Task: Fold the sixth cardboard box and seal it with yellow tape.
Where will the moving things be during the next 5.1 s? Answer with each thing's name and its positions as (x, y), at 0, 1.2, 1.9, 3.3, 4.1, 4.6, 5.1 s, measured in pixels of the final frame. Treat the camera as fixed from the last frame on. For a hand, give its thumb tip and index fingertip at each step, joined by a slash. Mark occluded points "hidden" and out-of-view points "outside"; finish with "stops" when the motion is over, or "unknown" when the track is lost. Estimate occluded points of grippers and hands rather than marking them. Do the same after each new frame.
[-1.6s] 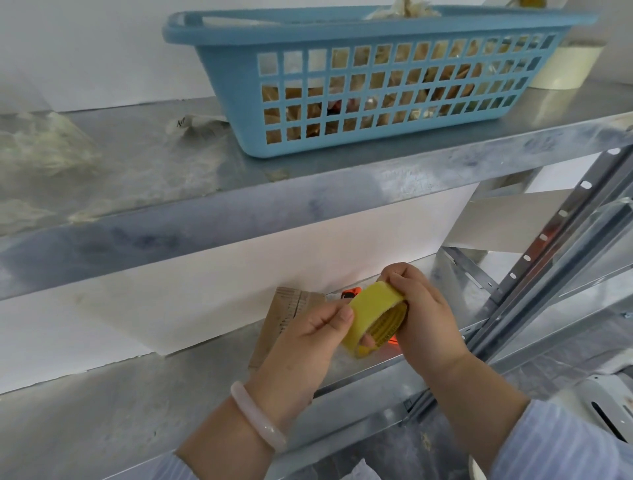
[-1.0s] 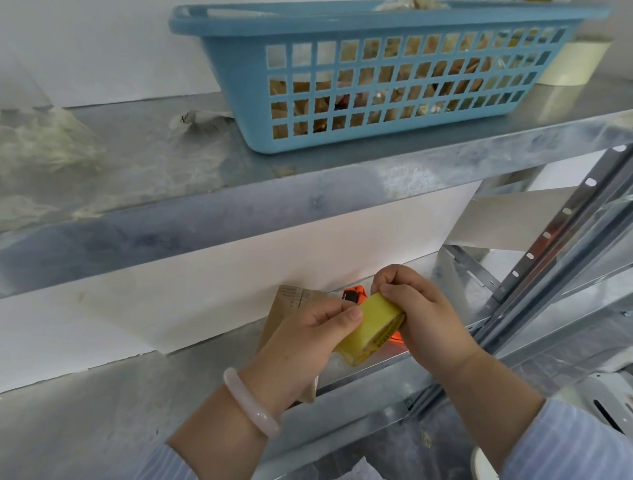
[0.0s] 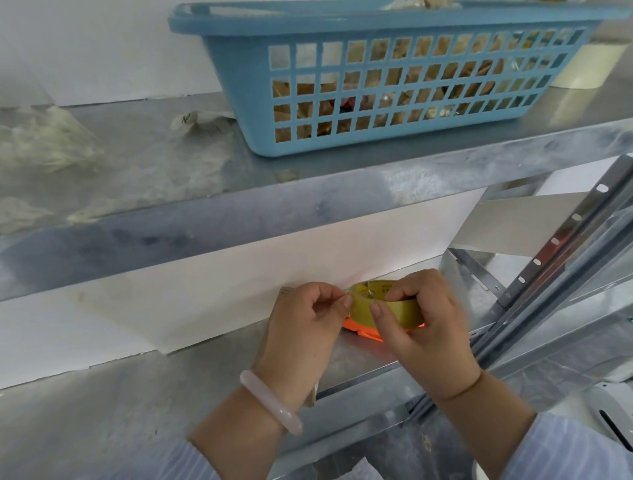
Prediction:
yellow tape roll: (384, 304) (394, 301) (409, 300) (414, 292) (392, 306) (409, 307) (389, 307)
small crumpled tape scrap: hidden hidden hidden hidden hidden (343, 297) (317, 292)
left hand: (348, 295)/(350, 302) (373, 288)/(363, 292) (333, 293)/(341, 298) (348, 287)/(368, 288) (363, 289)/(363, 294) (334, 288)/(349, 291) (318, 304)/(333, 287)
right hand: (377, 299)/(391, 299) (388, 298)/(403, 294) (437, 274)/(427, 289) (447, 273)/(419, 294) (422, 291)/(381, 310) (434, 298)/(398, 309) (413, 290)/(373, 309)

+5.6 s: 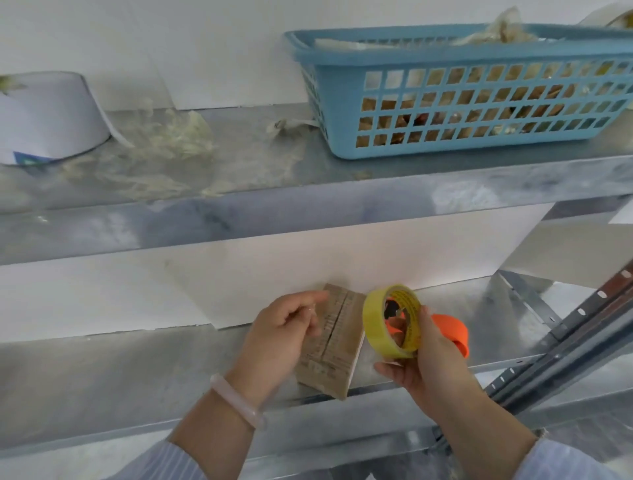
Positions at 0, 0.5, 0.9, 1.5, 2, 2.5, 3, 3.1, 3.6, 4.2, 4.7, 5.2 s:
yellow tape roll: (392, 322) (361, 304) (356, 301) (360, 315) (375, 342) (395, 343) (390, 356) (392, 358) (398, 358) (386, 329) (373, 330) (357, 346)
small crumpled tape scrap: (336, 268) (274, 234) (222, 184) (221, 171) stops
left hand: (305, 307)/(328, 294) (241, 208)/(274, 188) (197, 175)/(212, 191) (227, 241)/(245, 222) (378, 320)/(365, 339) (394, 353)/(393, 331) (412, 365)/(397, 358) (417, 377)/(407, 365) (400, 374)/(419, 357) (392, 339)/(398, 336) (377, 314)/(365, 324) (347, 297)/(351, 319)
right hand: (416, 304)/(383, 321) (383, 281)/(354, 299) (378, 274)/(345, 295) (388, 286)/(356, 298) (396, 334)/(370, 307) (416, 321)/(402, 314) (409, 319)/(400, 348) (417, 310)/(399, 344) (424, 291)/(405, 335) (414, 287)/(407, 296) (380, 325)/(367, 322) (367, 335)/(353, 334)

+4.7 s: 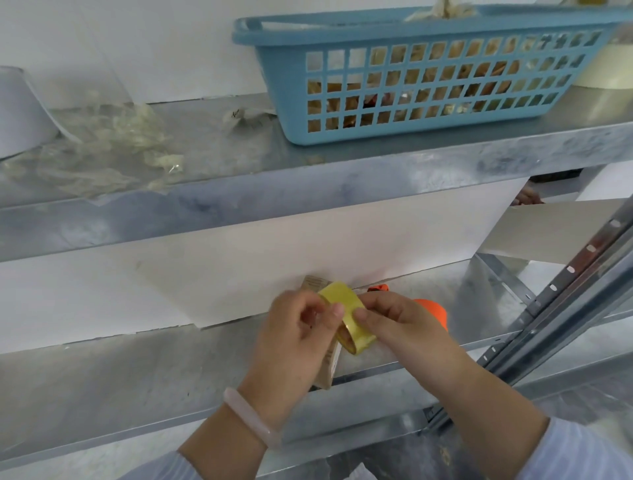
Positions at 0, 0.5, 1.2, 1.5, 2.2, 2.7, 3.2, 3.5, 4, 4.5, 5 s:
yellow tape roll: (346, 317) (331, 334) (330, 335) (322, 327) (323, 334) (322, 310) (320, 298) (323, 301) (334, 321) (331, 322) (347, 312)
left hand: (347, 301)/(338, 312) (319, 287)/(324, 308) (318, 289)/(320, 311) (304, 281)/(313, 300) (306, 291)/(312, 303) (290, 268)/(315, 279) (332, 300)/(336, 295) (325, 292)/(308, 292) (325, 319)/(335, 311) (330, 314)/(342, 313) (336, 308)/(356, 308)
right hand: (354, 312)/(340, 309) (341, 322)/(326, 322) (348, 326)/(322, 329) (335, 313)/(320, 294) (344, 289)/(337, 301) (356, 285)/(340, 282) (351, 296)/(341, 299) (331, 313)/(324, 305) (345, 302)/(337, 313) (343, 288)/(346, 305) (356, 278)/(355, 295)

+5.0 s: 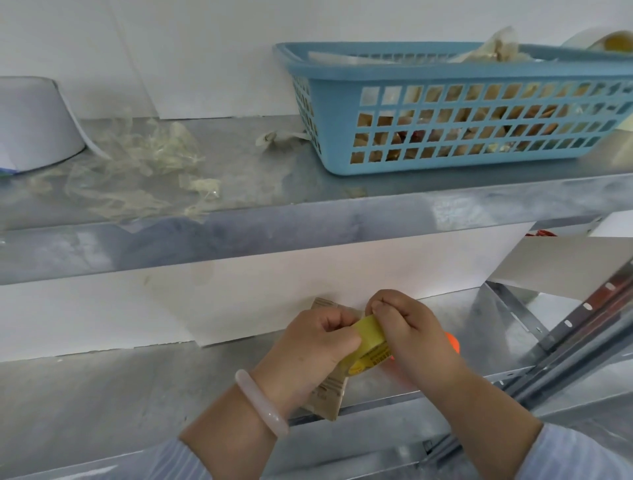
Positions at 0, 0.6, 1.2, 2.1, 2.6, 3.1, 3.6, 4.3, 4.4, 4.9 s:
yellow tape roll: (367, 344) (395, 347) (443, 374) (442, 367) (421, 362) (413, 362) (414, 365) (411, 342) (409, 338) (407, 330)
left hand: (356, 341)/(377, 342) (389, 341)/(393, 344) (441, 372)/(451, 375) (450, 367)/(456, 366) (419, 368)/(433, 361) (411, 366)/(416, 355) (422, 368)/(424, 366) (397, 334)/(388, 315) (415, 340)/(388, 330) (385, 334)/(392, 344)
right hand: (376, 308)/(373, 326) (402, 306)/(399, 325) (447, 327)/(443, 348) (442, 324)/(446, 349) (425, 323)/(419, 340) (415, 321)/(417, 342) (415, 323)/(415, 344) (424, 310)/(420, 329) (423, 308)/(420, 327) (420, 312)/(413, 322)

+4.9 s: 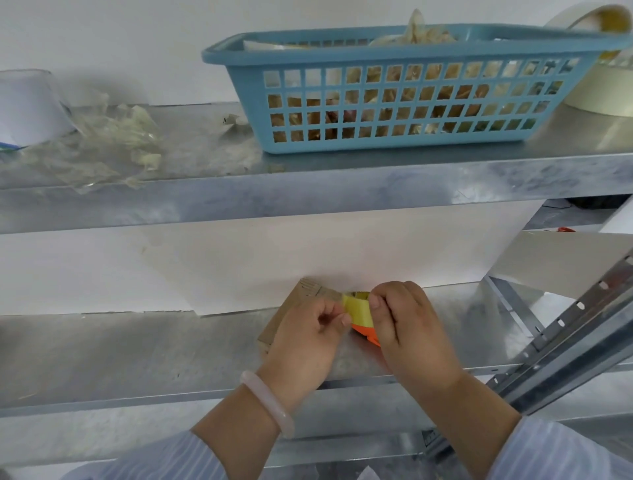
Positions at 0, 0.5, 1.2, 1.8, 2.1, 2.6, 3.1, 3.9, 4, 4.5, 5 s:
yellow tape roll: (364, 310) (378, 314) (362, 299) (350, 310) (355, 308) (350, 329) (358, 340) (363, 350) (363, 349) (367, 350) (359, 331)
left hand: (346, 312)/(348, 321) (320, 289)/(327, 297) (261, 216)/(263, 225) (194, 159)/(210, 174) (205, 235)/(200, 167) (372, 329)/(355, 327) (360, 347)/(358, 342) (364, 357)/(366, 356) (355, 354)/(361, 355) (357, 358)/(372, 354) (359, 339)/(336, 320)
right hand: (376, 293)/(372, 303) (397, 290)/(392, 308) (385, 274)/(379, 292) (371, 284)/(364, 301) (377, 281)/(367, 299) (367, 307)/(361, 322) (373, 314)/(366, 330) (366, 310)/(371, 334) (365, 312)/(371, 334) (371, 311)/(370, 331) (377, 308)/(375, 325)

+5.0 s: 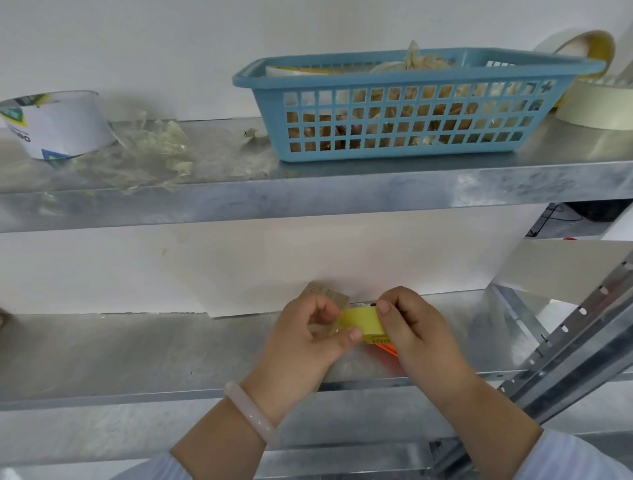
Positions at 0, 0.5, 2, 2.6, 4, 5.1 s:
yellow tape roll: (363, 325) (366, 324) (386, 328) (398, 331) (430, 297) (439, 287)
left hand: (363, 332)/(342, 315) (348, 328)/(347, 336) (306, 301)/(316, 306) (290, 304)/(299, 305) (375, 325)/(378, 330) (376, 344)/(376, 360)
right hand: (379, 302)/(378, 320) (375, 312)/(373, 320) (415, 319)/(414, 330) (440, 318)/(421, 318) (479, 261)/(443, 287) (472, 286)/(455, 284)

